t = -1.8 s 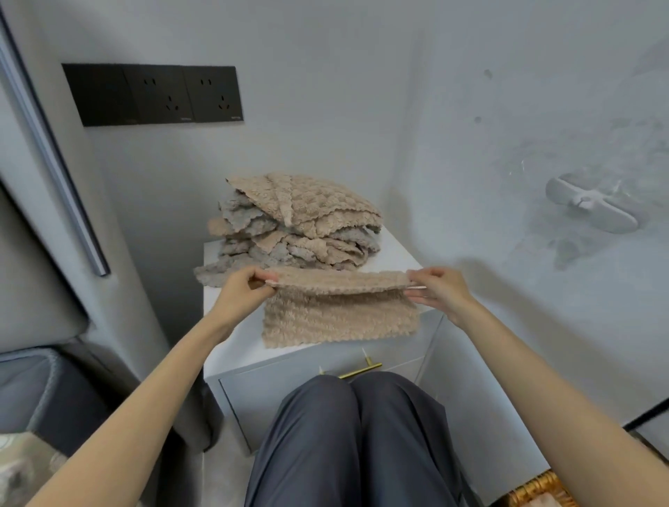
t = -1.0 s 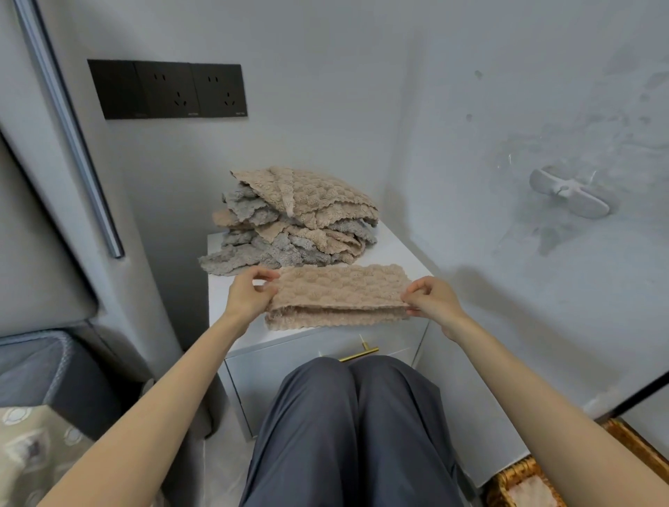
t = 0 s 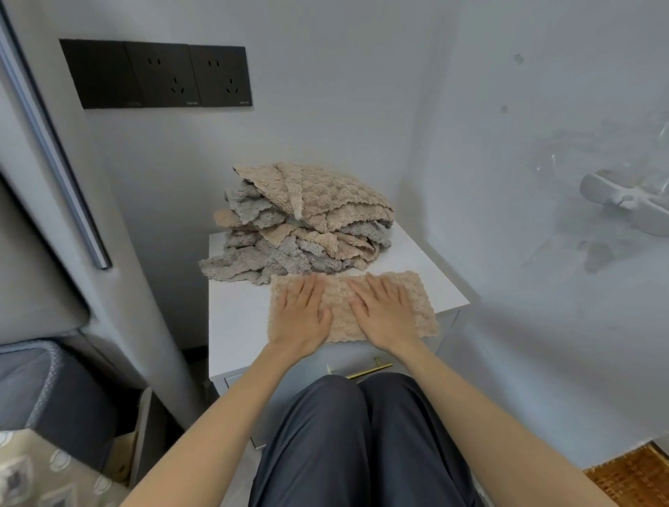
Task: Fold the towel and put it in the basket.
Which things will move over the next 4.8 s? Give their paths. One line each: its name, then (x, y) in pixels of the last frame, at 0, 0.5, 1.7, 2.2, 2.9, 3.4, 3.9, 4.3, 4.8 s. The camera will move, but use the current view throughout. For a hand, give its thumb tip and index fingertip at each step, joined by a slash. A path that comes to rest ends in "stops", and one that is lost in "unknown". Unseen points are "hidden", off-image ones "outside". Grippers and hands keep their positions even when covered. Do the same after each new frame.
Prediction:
beige textured towel: (349, 306) (351, 308) (405, 278) (401, 287) (407, 279) (422, 287) stops
left hand: (327, 301)/(318, 274) (300, 297)/(285, 272) (380, 302)/(386, 289) (368, 313)/(378, 308) (382, 334)/(383, 305) (397, 299)/(380, 317) (394, 297)/(382, 314) (394, 297)/(381, 314) (392, 309)/(400, 297)
right hand: (353, 296)/(350, 277) (406, 292)/(414, 276) (440, 218)/(425, 215) (405, 330)/(399, 317) (431, 319)/(419, 306) (454, 307)/(470, 326) (450, 309)/(449, 296) (425, 338)/(417, 310) (447, 319)/(433, 301)

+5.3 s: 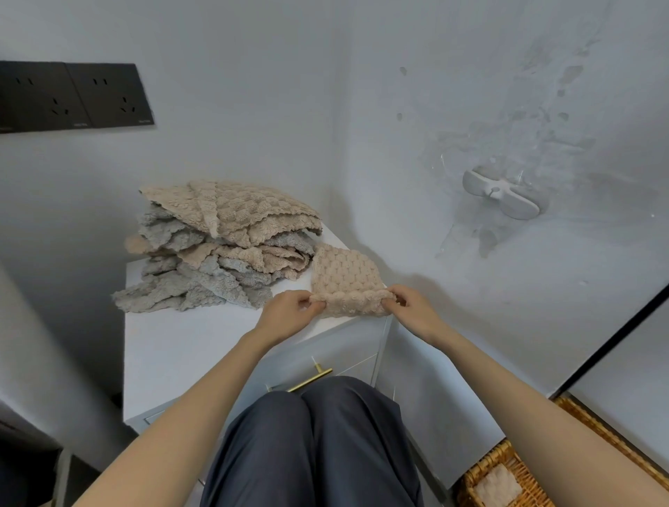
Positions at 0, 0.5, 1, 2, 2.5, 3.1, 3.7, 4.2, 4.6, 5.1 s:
beige textured towel: (348, 283) (346, 282) (348, 280) (346, 286) (346, 295) (341, 292) (343, 293) (343, 298) stops
left hand: (322, 300)/(305, 317) (319, 291)/(306, 317) (321, 293)/(308, 304) (322, 304)/(317, 307) (319, 290)/(308, 310) (319, 291)/(308, 312) (318, 294)/(330, 289) (326, 306)/(314, 311) (325, 290)/(300, 304) (324, 289)/(302, 311)
right hand: (384, 299)/(381, 304) (380, 287)/(389, 294) (340, 307)/(330, 284) (378, 301)/(372, 305) (373, 288)/(388, 305) (364, 300)/(350, 284) (381, 311)/(362, 284) (373, 301)/(367, 305) (366, 287)/(374, 297) (365, 285)/(380, 298)

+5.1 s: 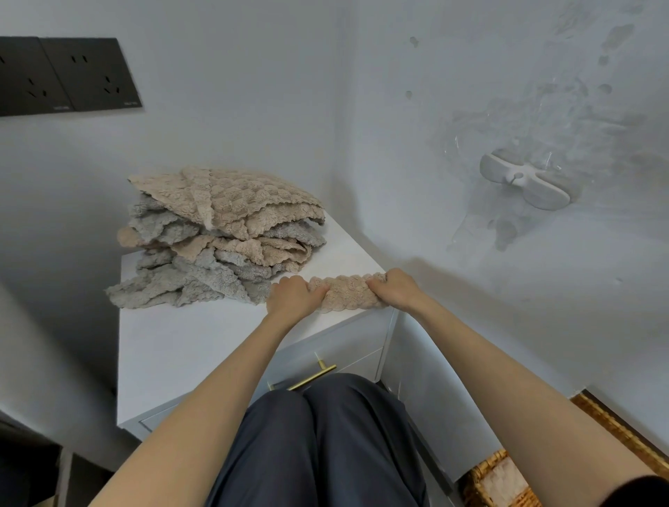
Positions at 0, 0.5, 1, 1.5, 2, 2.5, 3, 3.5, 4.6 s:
beige textured towel: (347, 293) (352, 301) (399, 352) (503, 464) outside outside outside outside outside
left hand: (327, 283)/(304, 305) (329, 288)/(314, 292) (379, 319)/(357, 317) (478, 406)/(455, 386) (514, 459)/(517, 455) (478, 427)/(474, 413) (473, 408)/(473, 403) (473, 408)/(473, 403) (416, 346)/(428, 336)
right hand: (370, 278)/(386, 292) (379, 287)/(383, 281) (406, 333)/(413, 323) (489, 429)/(504, 424) outside outside outside outside/(527, 500) (477, 418)/(462, 401)

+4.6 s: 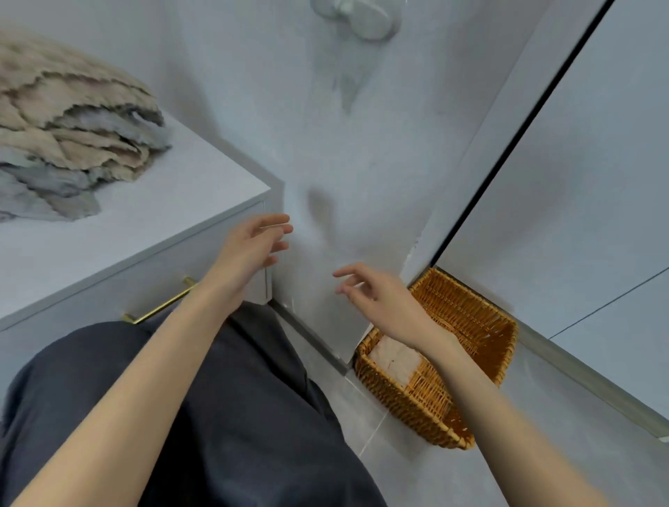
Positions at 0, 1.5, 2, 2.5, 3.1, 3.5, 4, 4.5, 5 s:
beige textured towel: (57, 65) outside outside (144, 76) (87, 110) (37, 166) (51, 152) (82, 191) (81, 200)
left hand: (280, 228)/(290, 216) outside outside (71, 131)/(30, 61) (31, 130)/(63, 146) outside outside outside/(13, 189) (23, 268)/(59, 249)
right hand: (345, 285)/(332, 274) outside outside outside outside (195, 59)/(200, 53) (173, 56)/(181, 52) (219, 159)/(214, 161) (237, 184)/(223, 183)

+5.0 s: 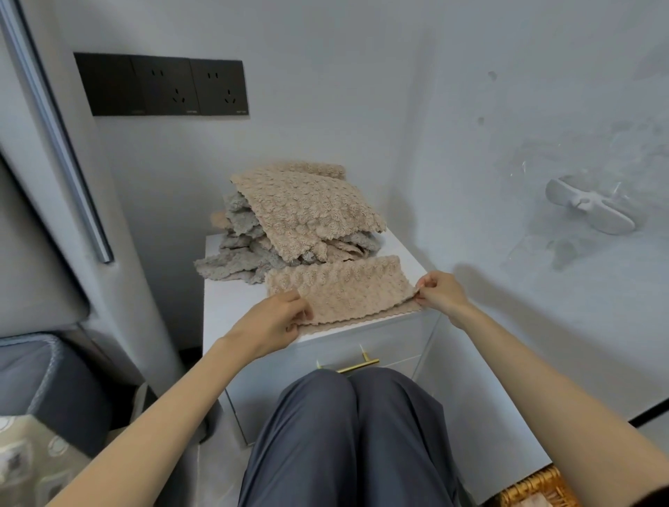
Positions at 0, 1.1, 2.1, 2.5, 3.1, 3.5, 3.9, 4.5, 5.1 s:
beige textured towel: (341, 292) (380, 281) (394, 283) (394, 285) (394, 284) (401, 281) (413, 281) stops
left hand: (294, 320)/(311, 312) (338, 282)/(338, 283) (337, 301)/(356, 288) (333, 304)/(355, 291) (323, 303)/(356, 289) (349, 313)/(364, 299) (379, 314)/(372, 308) (378, 297)/(360, 317) (379, 298)/(368, 314)
right hand: (426, 292)/(417, 289) (435, 254)/(431, 245) (399, 336)/(380, 313) (393, 325)/(392, 318) (401, 320)/(385, 310) (414, 311)/(420, 313) (443, 313)/(428, 313) (437, 321)/(435, 330) (419, 337)/(403, 307)

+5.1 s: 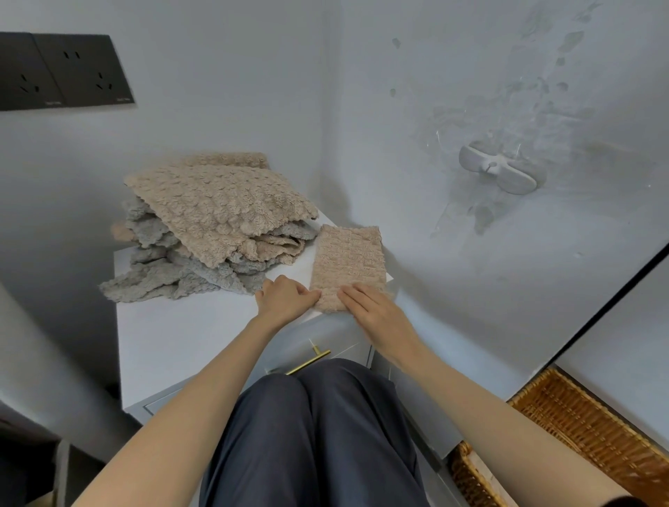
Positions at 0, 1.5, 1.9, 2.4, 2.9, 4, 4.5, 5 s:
left hand: (319, 289)/(310, 307) (310, 286)/(297, 308) (311, 290)/(292, 301) (314, 282)/(310, 282) (317, 297)/(316, 280) (315, 268)/(302, 288) (314, 270)/(313, 265) (317, 286)/(315, 276)
right hand: (365, 320)/(345, 294) (370, 292)/(375, 293) (360, 295)/(349, 278) (382, 322)/(356, 290) (367, 295)/(355, 284) (343, 291)/(330, 269) (378, 299)/(351, 273) (364, 281)/(354, 273)

